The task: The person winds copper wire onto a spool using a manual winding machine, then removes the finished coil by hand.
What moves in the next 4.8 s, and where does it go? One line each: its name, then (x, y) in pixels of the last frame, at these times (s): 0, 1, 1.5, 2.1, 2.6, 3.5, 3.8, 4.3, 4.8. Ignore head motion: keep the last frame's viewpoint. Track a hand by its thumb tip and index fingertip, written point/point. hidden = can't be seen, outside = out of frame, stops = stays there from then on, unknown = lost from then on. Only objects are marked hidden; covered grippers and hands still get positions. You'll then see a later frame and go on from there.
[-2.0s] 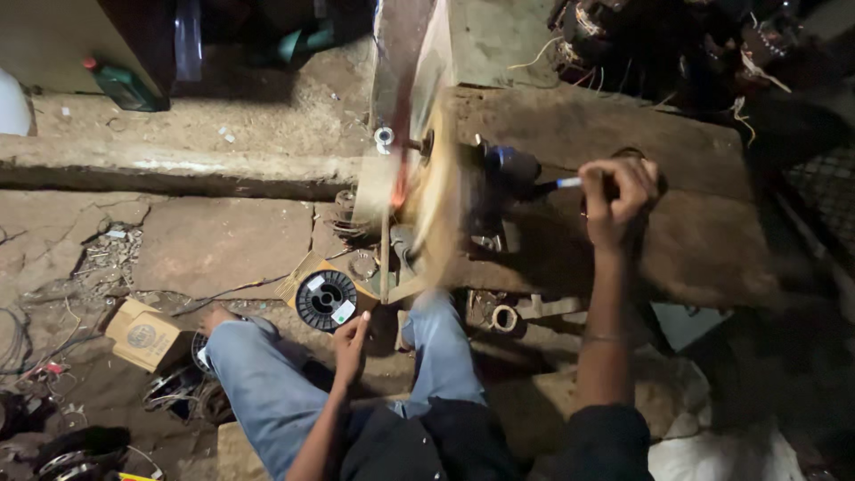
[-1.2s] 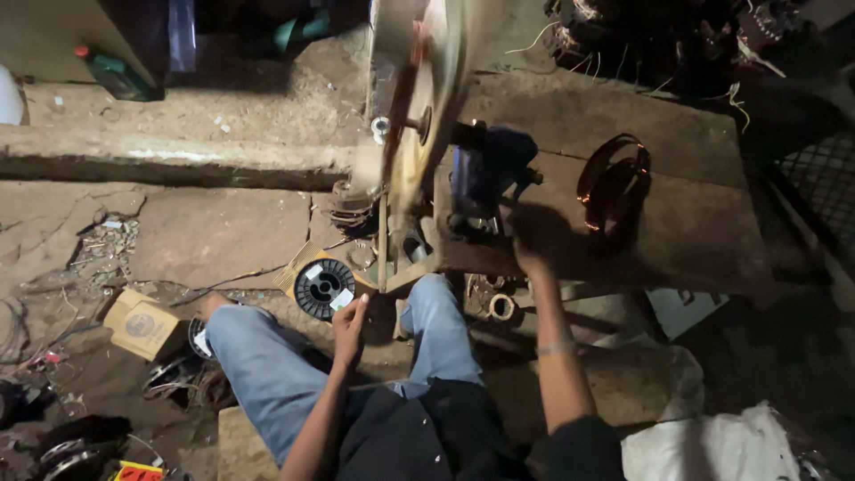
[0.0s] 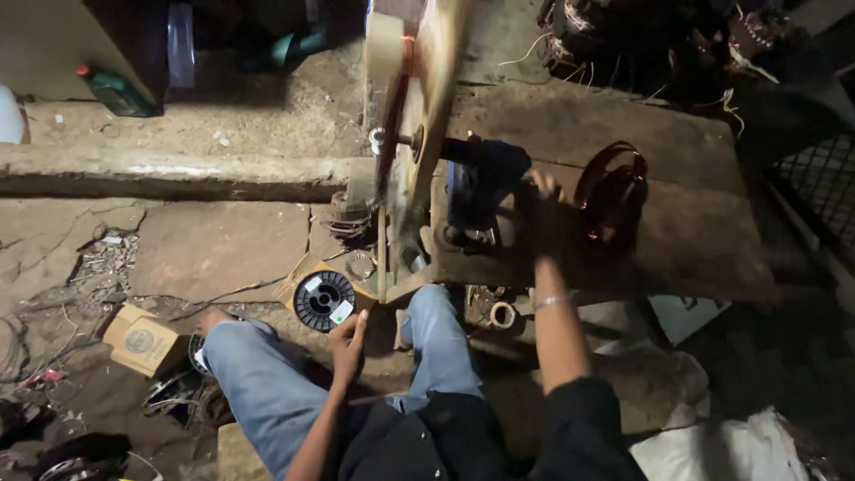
blue crank handle of winding machine: (528, 187) (553, 139) (514, 212) (551, 195) (533, 165) (548, 198) (552, 146) (517, 208) (542, 213)
wooden winding frame with two pegs: (425, 120) (422, 158) (423, 127) (419, 150) (420, 151) (418, 143) (419, 154) (426, 142) (418, 124)
copper wire coil: (397, 107) (393, 125) (398, 128) (387, 123) (392, 125) (389, 130) (390, 134) (399, 137) (397, 111)
right hand: (519, 187)/(524, 169) (549, 109)/(565, 117) (501, 219)/(512, 211) (562, 184)/(578, 199) (535, 138)/(547, 134) (561, 193)/(573, 202) (558, 110)/(567, 125) (505, 219)/(515, 224) (552, 218)/(562, 226)

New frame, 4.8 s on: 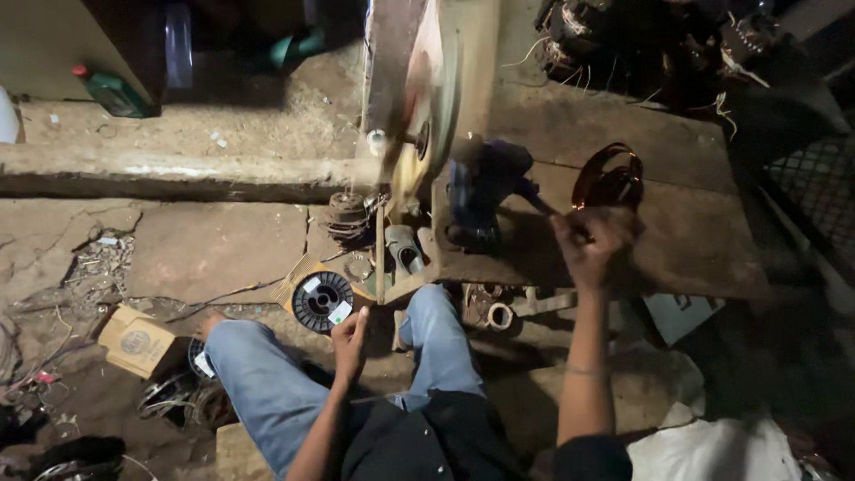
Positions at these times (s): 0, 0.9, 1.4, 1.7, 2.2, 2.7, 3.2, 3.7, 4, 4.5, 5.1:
blue crank handle of winding machine: (546, 210) (520, 202) (547, 217) (558, 156) (535, 178) (516, 230) (530, 242) stops
wooden winding frame with two pegs: (427, 120) (430, 177) (431, 164) (436, 155) (426, 170) (431, 150) (437, 170) (450, 175) (466, 119) hidden hidden
copper wire coil: (407, 107) (398, 152) (396, 151) (403, 155) (396, 143) (396, 127) (397, 153) (412, 159) hidden hidden hidden
left hand: (365, 311)/(363, 334) (366, 313)/(364, 332) (365, 310)/(368, 330) (362, 310)/(368, 324) (369, 274)/(374, 301) (382, 233)/(384, 256) (375, 248)/(377, 244) (414, 198)/(427, 158) (417, 149)/(422, 127) (385, 139)/(394, 103) (389, 147)/(397, 122)
right hand: (557, 215)/(566, 223) (508, 219)/(517, 213) (550, 231)/(562, 220) (579, 128)/(583, 123) (527, 175)/(524, 173) (521, 240)/(525, 233) (483, 243)/(487, 214) (502, 212)/(496, 204) (403, 157)/(376, 130) (403, 88)/(413, 90) (426, 133)/(430, 129)

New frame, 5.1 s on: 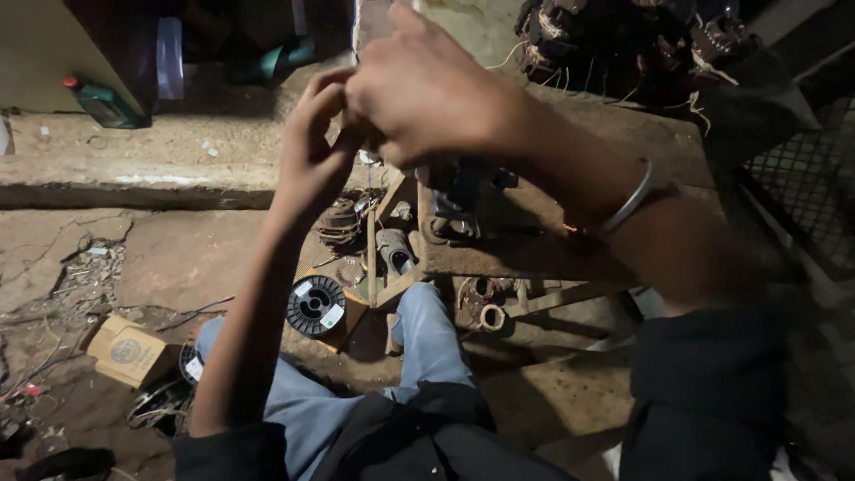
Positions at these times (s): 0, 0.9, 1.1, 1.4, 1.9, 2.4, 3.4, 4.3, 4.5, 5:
wooden winding frame with two pegs: hidden hidden (431, 147) (431, 147) (431, 147) (417, 101) stops
copper wire coil: hidden hidden hidden hidden (395, 113) (395, 113) (395, 113) (389, 89) (382, 98) (383, 195)
left hand: (365, 131)/(371, 106) (370, 133)/(368, 110) (408, 174)/(400, 166) (385, 154)/(390, 195) (366, 238)/(372, 233) (332, 107)/(335, 105) (334, 109)/(348, 113) (420, 11)/(391, 33) (420, 16)/(380, 36) (269, 155)/(286, 195)
right hand: (400, 117)/(403, 114) (401, 137)/(432, 137) (526, 255)/(538, 251) (415, 278)/(421, 270) (439, 268)/(448, 252) (463, 24)/(457, 32) (446, 143)/(447, 136) (367, 185)/(350, 177) (356, 194)/(344, 186) (376, 232)/(375, 216)

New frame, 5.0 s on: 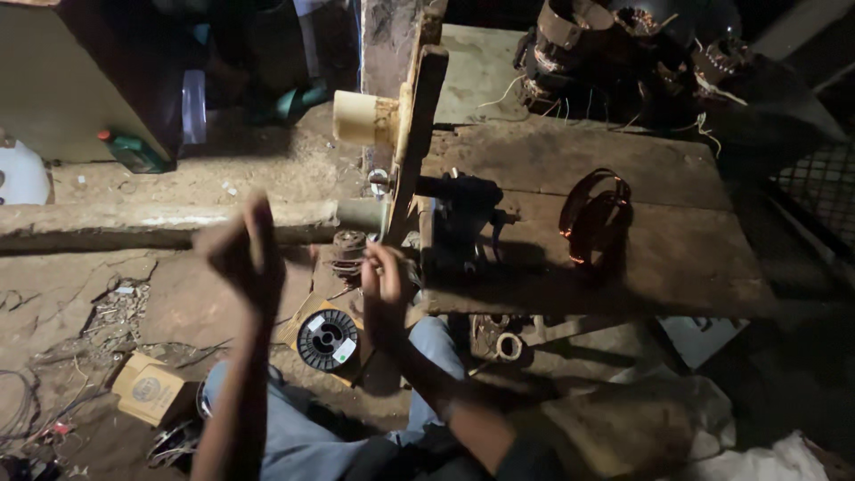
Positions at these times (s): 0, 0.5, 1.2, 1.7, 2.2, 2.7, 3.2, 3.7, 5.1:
copper wire coil: (364, 245) (365, 353) (381, 372) (376, 352) (368, 351) (364, 360) (382, 348) (639, 186) (585, 211)
left hand: (258, 204)/(277, 240) (363, 335)/(363, 334) (383, 357)/(380, 345) (352, 347)/(371, 318) (359, 354)/(361, 341) (345, 378)/(347, 359) (291, 326)/(293, 297) (356, 281)/(375, 262) (310, 239)/(322, 237)
right hand: (370, 268)/(370, 252) (394, 346)/(388, 339) (390, 335)/(392, 339) (400, 303)/(390, 299) (384, 320)/(379, 327) (385, 351)/(387, 339) (442, 388)/(445, 388) (611, 224)/(621, 215) (473, 107)/(468, 107)

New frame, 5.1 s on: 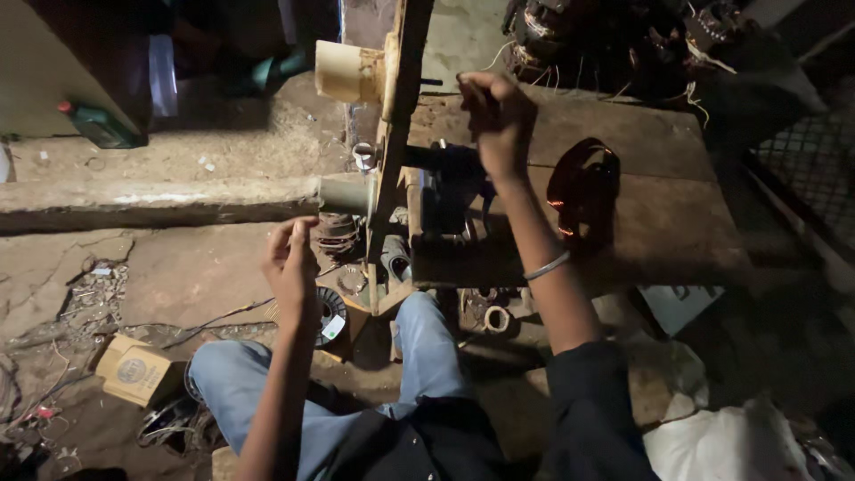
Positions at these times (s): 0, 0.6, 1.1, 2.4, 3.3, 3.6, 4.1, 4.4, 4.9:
blue crank handle of winding machine: (486, 214) (487, 220) (487, 224) (510, 158) (484, 229) (492, 224) (505, 155) (499, 160) (484, 226)
wooden winding frame with two pegs: (395, 114) (395, 114) (395, 117) (397, 149) (383, 145) (389, 168) (395, 159) (400, 190) (384, 146)
copper wire coil: hidden hidden hidden hidden (355, 134) (360, 156) (366, 163) (368, 194) (351, 128)
left hand: (299, 222)/(311, 221) (315, 281)/(331, 282) (334, 329)/(352, 334) (348, 328)/(354, 338) (339, 332)/(342, 333) (338, 334)/(342, 328) (339, 328)/(346, 332) (341, 330)/(345, 331) (337, 328)/(340, 328)
right hand: (467, 81)/(462, 80) (427, 184)/(432, 175) (485, 250)/(489, 242) (542, 92)/(534, 106) (467, 260)/(484, 256) (495, 251)/(510, 239) (507, 118)/(515, 124) (498, 145)/(495, 139) (470, 251)/(491, 238)

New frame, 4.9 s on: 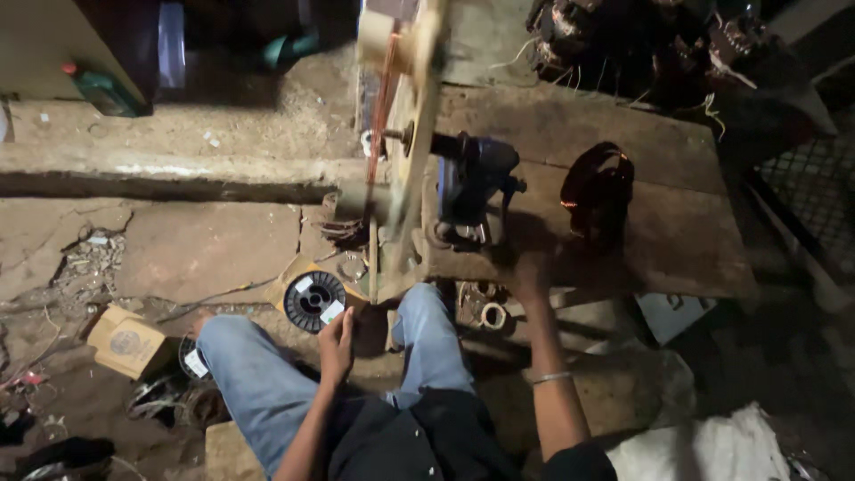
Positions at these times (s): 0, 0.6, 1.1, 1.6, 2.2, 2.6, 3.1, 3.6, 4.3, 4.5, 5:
blue crank handle of winding machine: (505, 222) (542, 169) (520, 171) (513, 234) (543, 154) (529, 166) (512, 224) (550, 173) (520, 196) (504, 220) (539, 198)
wooden winding frame with two pegs: (414, 134) (424, 103) (431, 162) (416, 185) (420, 132) (421, 159) (417, 146) (412, 171) (427, 166) (411, 150) (425, 139)
copper wire coil: (382, 114) (399, 84) (392, 143) (378, 165) (385, 132) (387, 132) (380, 124) (378, 150) (385, 145) (379, 132) (387, 125)
right hand: (489, 246)/(511, 235) (561, 152)/(563, 156) (509, 171)/(514, 160) (497, 263)/(523, 271) (561, 128)/(562, 138) (515, 164)/(517, 162) (500, 256)/(522, 265) (568, 155)/(569, 165) (503, 202)/(510, 212) (492, 240)/(504, 258) (548, 197)/(555, 202)

